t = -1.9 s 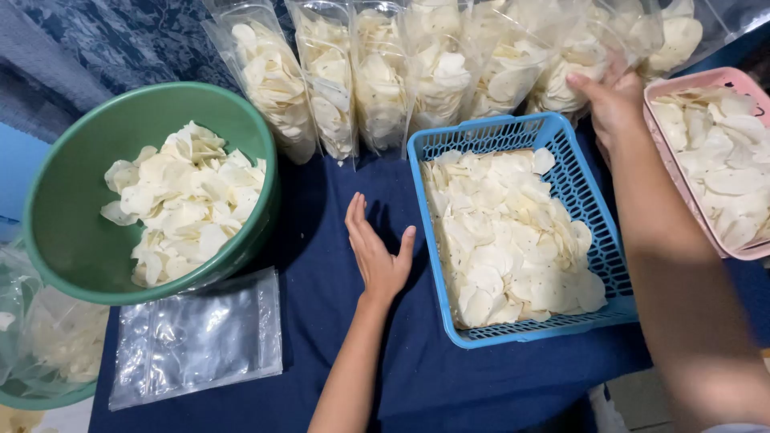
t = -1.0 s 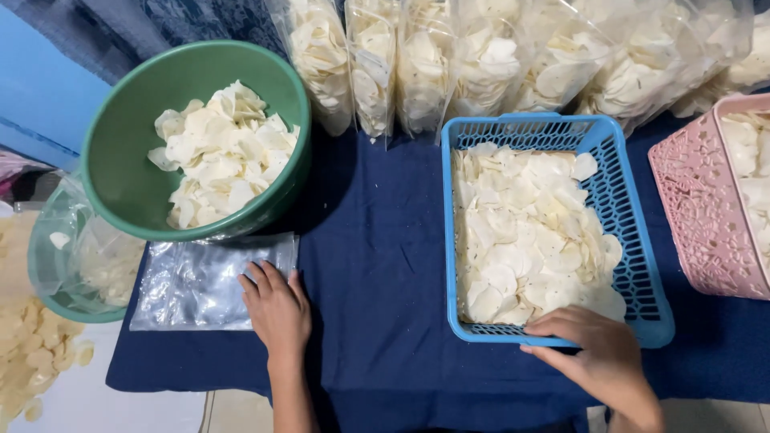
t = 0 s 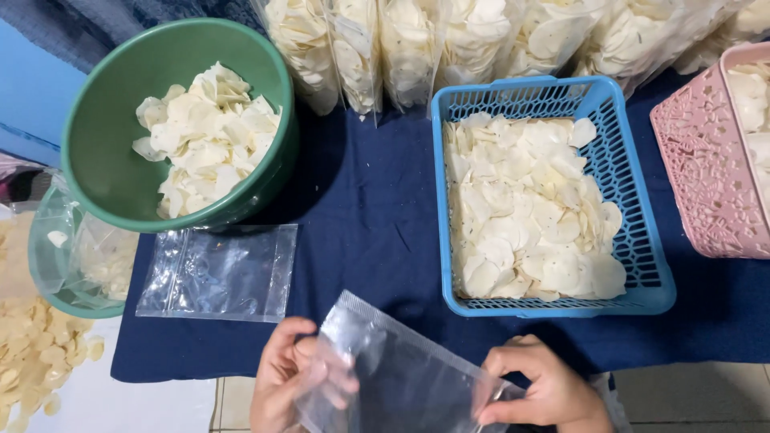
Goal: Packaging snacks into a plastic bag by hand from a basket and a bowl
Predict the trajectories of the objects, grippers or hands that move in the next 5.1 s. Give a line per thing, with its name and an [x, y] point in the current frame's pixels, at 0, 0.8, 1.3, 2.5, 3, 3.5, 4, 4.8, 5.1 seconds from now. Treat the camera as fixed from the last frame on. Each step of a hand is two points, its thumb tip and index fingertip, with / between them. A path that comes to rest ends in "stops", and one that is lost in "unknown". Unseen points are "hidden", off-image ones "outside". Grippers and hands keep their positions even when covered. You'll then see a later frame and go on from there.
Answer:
clear plastic zip pouch: [403, 379] [451, 244] [429, 243] [585, 316] [526, 328] [518, 327] [432, 271] [394, 170] [386, 162]
left hand: [322, 367]/[316, 323] [470, 339]/[470, 327] [508, 337]/[506, 344] [556, 370]/[552, 322] [447, 266]/[437, 254] [531, 315]/[430, 248] [381, 276]/[293, 222] [437, 243]/[369, 135] [435, 227]/[360, 137]
right hand: [473, 422]/[486, 407] [483, 335]/[513, 255] [540, 302]/[556, 303] [618, 277]/[591, 215] [525, 294]/[507, 222] [450, 325]/[450, 269] [515, 311]/[485, 263] [525, 247]/[577, 176] [525, 223]/[538, 163]

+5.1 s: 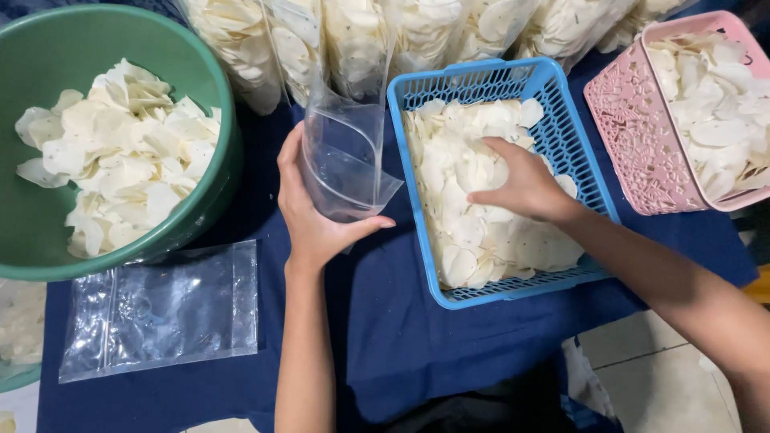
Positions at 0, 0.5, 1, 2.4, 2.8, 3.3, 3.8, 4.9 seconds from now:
clear plastic zip pouch: [346, 156] [351, 156] [368, 158] [375, 151] stops
left hand: [400, 220]/[305, 129] [398, 217]/[302, 135] [410, 222]/[322, 135] [397, 210]/[326, 140] [404, 210]/[339, 138] [407, 208]/[349, 144] [401, 205]/[333, 139] [401, 202]/[335, 139]
right hand: [480, 202]/[485, 141] [515, 244]/[533, 201] [492, 182]/[504, 143] [454, 131]/[453, 122] [456, 136]/[455, 134] [447, 138]/[439, 129] [452, 142]/[448, 133] [460, 111]/[454, 107]

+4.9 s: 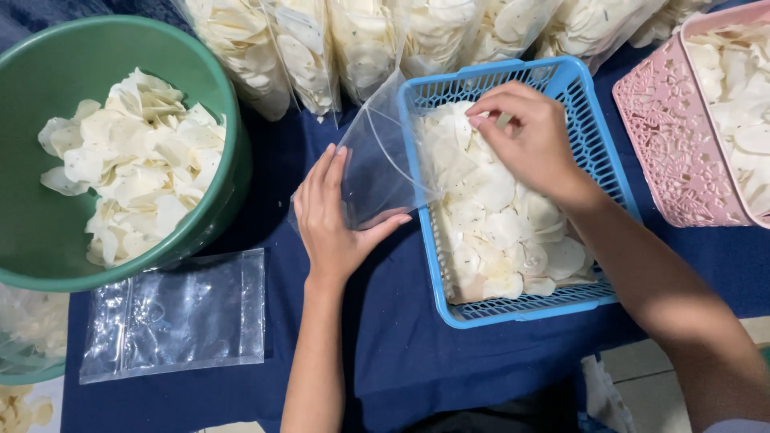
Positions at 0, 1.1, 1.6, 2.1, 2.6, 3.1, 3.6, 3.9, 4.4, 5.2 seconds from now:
white round chip: hidden hidden hidden hidden hidden hidden [433, 129] [355, 193] [355, 193] hidden
right hand: [475, 118]/[469, 115] [457, 137]/[446, 133] [463, 152]/[459, 136] [498, 90]/[517, 57] [479, 109]/[471, 102] [460, 133]/[459, 124] [459, 135]/[456, 130] [480, 108]/[466, 103] [490, 138]/[490, 128] [494, 106]/[486, 99]

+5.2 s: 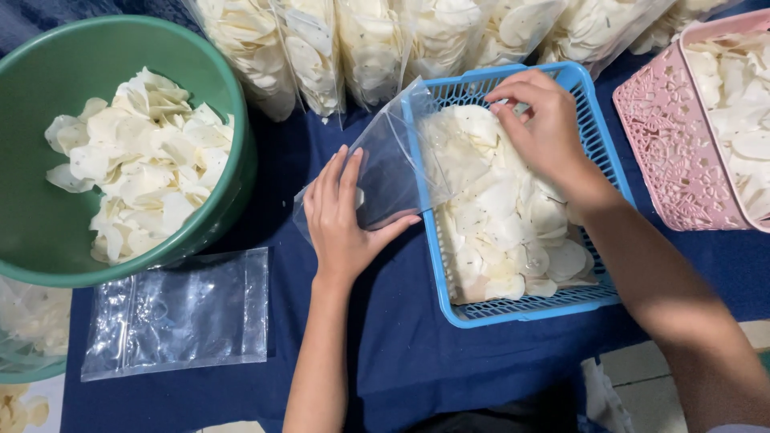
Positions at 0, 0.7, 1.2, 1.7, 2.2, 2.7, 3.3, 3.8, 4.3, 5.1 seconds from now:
white round chip: hidden hidden [479, 116] [451, 149] hidden hidden hidden hidden hidden hidden
white round chip: hidden hidden hidden hidden hidden [486, 103] [367, 191] stops
right hand: [497, 108]/[488, 101] [473, 144]/[468, 118] [481, 118]/[478, 124] [473, 134]/[457, 109] [485, 126]/[475, 115] [496, 98]/[498, 75] [490, 105]/[484, 101] [488, 121]/[485, 114] [479, 123]/[457, 123] [465, 183]/[457, 177]

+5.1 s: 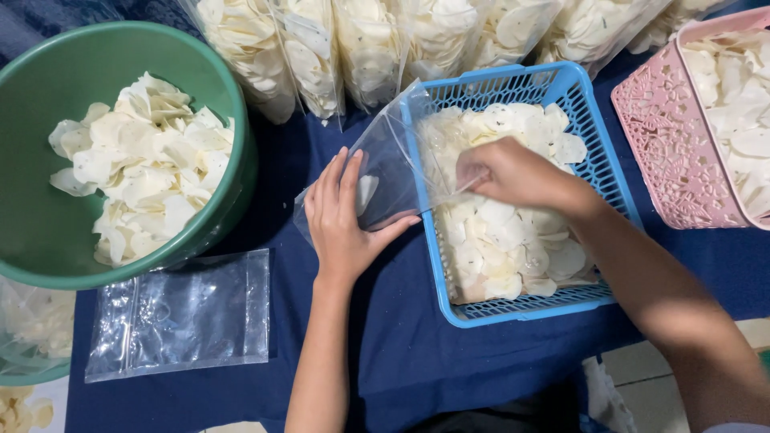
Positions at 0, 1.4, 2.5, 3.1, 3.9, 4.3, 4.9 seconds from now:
white round chip: hidden hidden hidden hidden [485, 122] [416, 179] [370, 192]
right hand: [465, 181]/[457, 176] [495, 127]/[493, 118] [492, 181]/[490, 174] [473, 134]/[463, 139] [504, 123]/[501, 106] [482, 125]/[473, 121] [493, 137]/[492, 128]

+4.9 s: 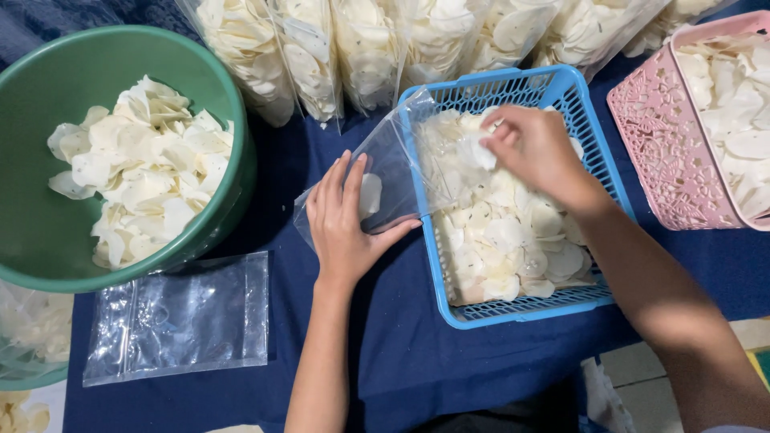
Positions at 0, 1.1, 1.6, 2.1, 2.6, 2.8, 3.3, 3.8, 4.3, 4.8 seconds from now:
white round chip: [480, 150] [375, 192] hidden hidden hidden hidden hidden hidden hidden hidden
white round chip: hidden [483, 157] [394, 191] [380, 197] [380, 197] [380, 197] hidden hidden hidden hidden
white round chip: hidden hidden hidden hidden [495, 98] [472, 120] [381, 202] [381, 202] hidden hidden
right hand: [491, 139]/[489, 130] [496, 145]/[497, 141] [471, 138]/[464, 136] [483, 161]/[473, 154] [512, 98]/[516, 70] [492, 119]/[496, 98] [511, 133]/[504, 122] [494, 143]/[496, 127] [474, 134]/[468, 130] [549, 169]/[534, 162]

